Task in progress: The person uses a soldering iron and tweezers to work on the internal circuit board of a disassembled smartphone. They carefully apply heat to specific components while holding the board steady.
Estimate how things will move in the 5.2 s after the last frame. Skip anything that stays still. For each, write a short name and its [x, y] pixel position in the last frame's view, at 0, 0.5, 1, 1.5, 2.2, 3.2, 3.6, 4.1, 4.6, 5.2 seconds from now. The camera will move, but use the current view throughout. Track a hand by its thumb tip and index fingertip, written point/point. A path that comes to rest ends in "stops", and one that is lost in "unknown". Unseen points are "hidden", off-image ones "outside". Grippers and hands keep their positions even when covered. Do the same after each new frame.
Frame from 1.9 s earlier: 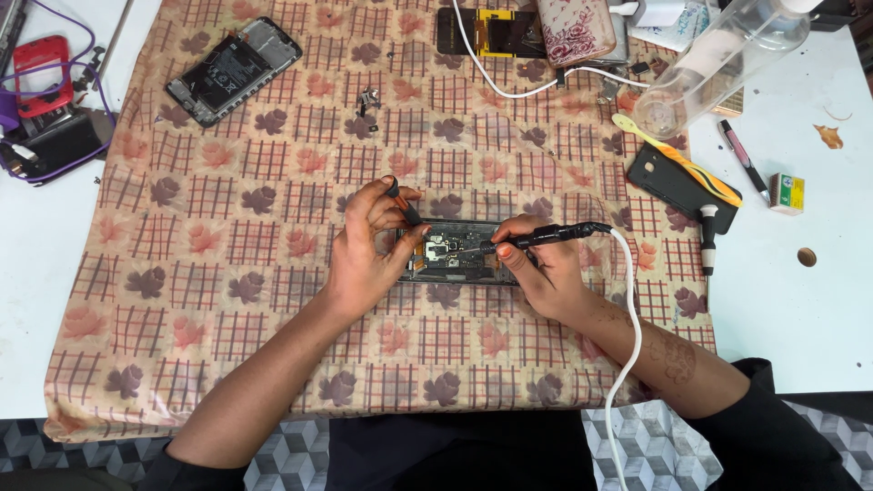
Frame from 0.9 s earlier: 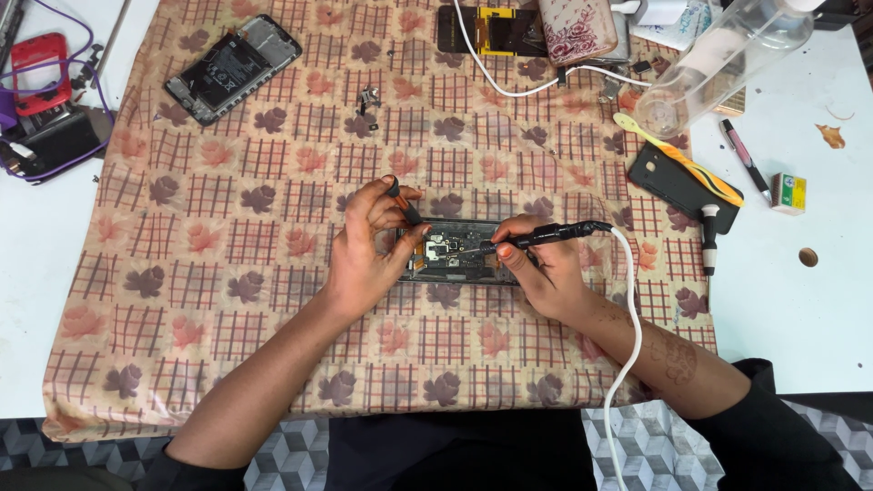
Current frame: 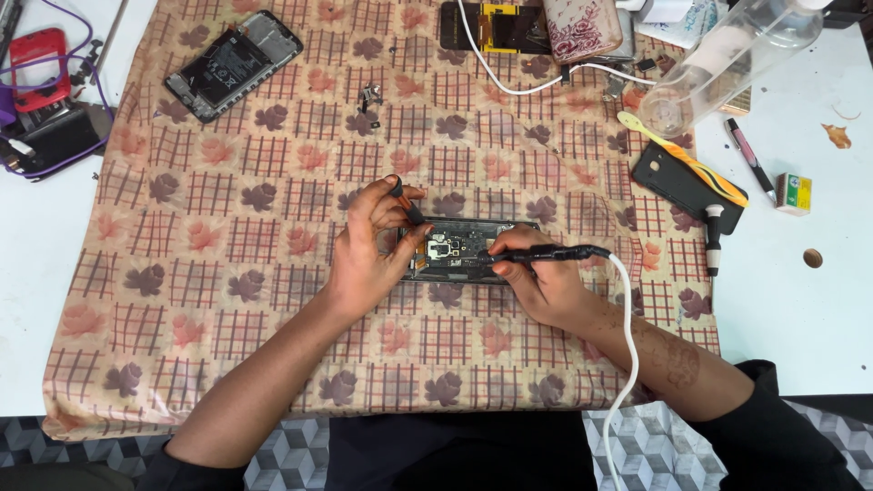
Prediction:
black soldering iron with white cord: [540, 254] [542, 249] [542, 248] [541, 248] [541, 246] [541, 247] [541, 247] [542, 247] [542, 248] [542, 232]
right hand: [495, 268]/[496, 250] [497, 266]/[496, 247] [497, 263]/[497, 247] [497, 263]/[497, 245] [498, 261]/[498, 244] [496, 262]/[497, 245] [498, 262]/[498, 245] [498, 261]/[498, 246] [498, 262]/[497, 245] [501, 247]/[500, 237]

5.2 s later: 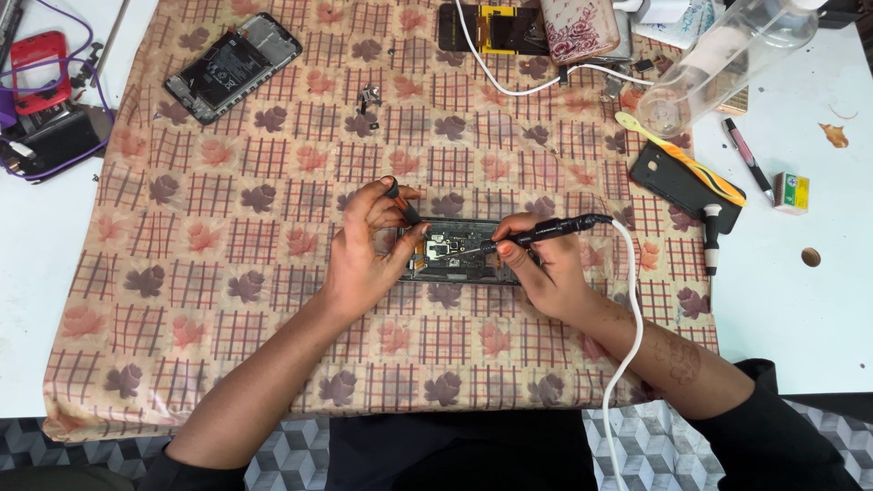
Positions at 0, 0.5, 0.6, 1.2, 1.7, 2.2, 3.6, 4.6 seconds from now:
black soldering iron with white cord: [540, 232] [538, 227] [538, 227] [540, 236] [539, 254] [539, 258] [541, 253] [541, 242]
right hand: [499, 247]/[499, 237] [503, 241]/[501, 233] [503, 241]/[501, 233] [498, 250]/[500, 239] [492, 269]/[493, 251] [491, 273]/[493, 255] [497, 266]/[495, 250] [500, 256]/[498, 242]

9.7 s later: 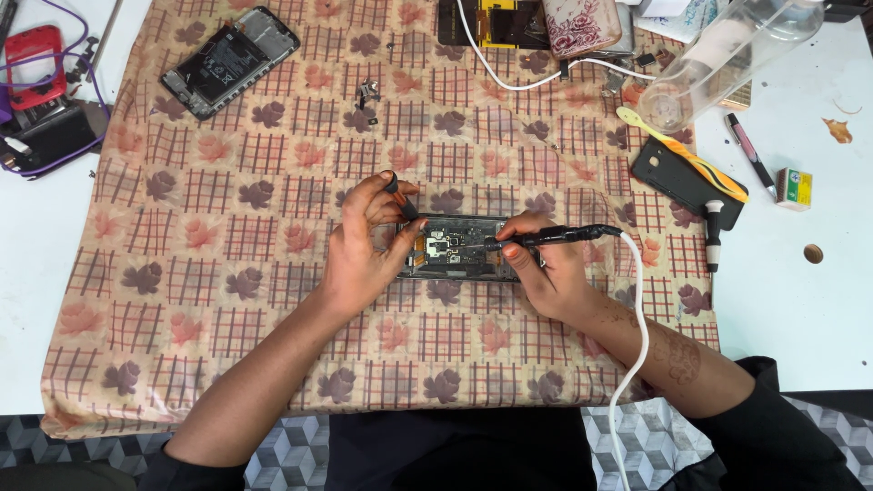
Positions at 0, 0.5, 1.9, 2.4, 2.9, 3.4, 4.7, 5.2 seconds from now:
black soldering iron with white cord: [548, 236] [548, 233] [546, 236] [550, 237] [543, 244] [541, 258] [533, 293] [538, 266]
right hand: [505, 250]/[504, 235] [506, 247]/[505, 233] [504, 248]/[505, 234] [507, 248]/[508, 233] [499, 256]/[498, 239] [495, 269]/[499, 248] [480, 291]/[491, 267] [493, 272]/[498, 251]

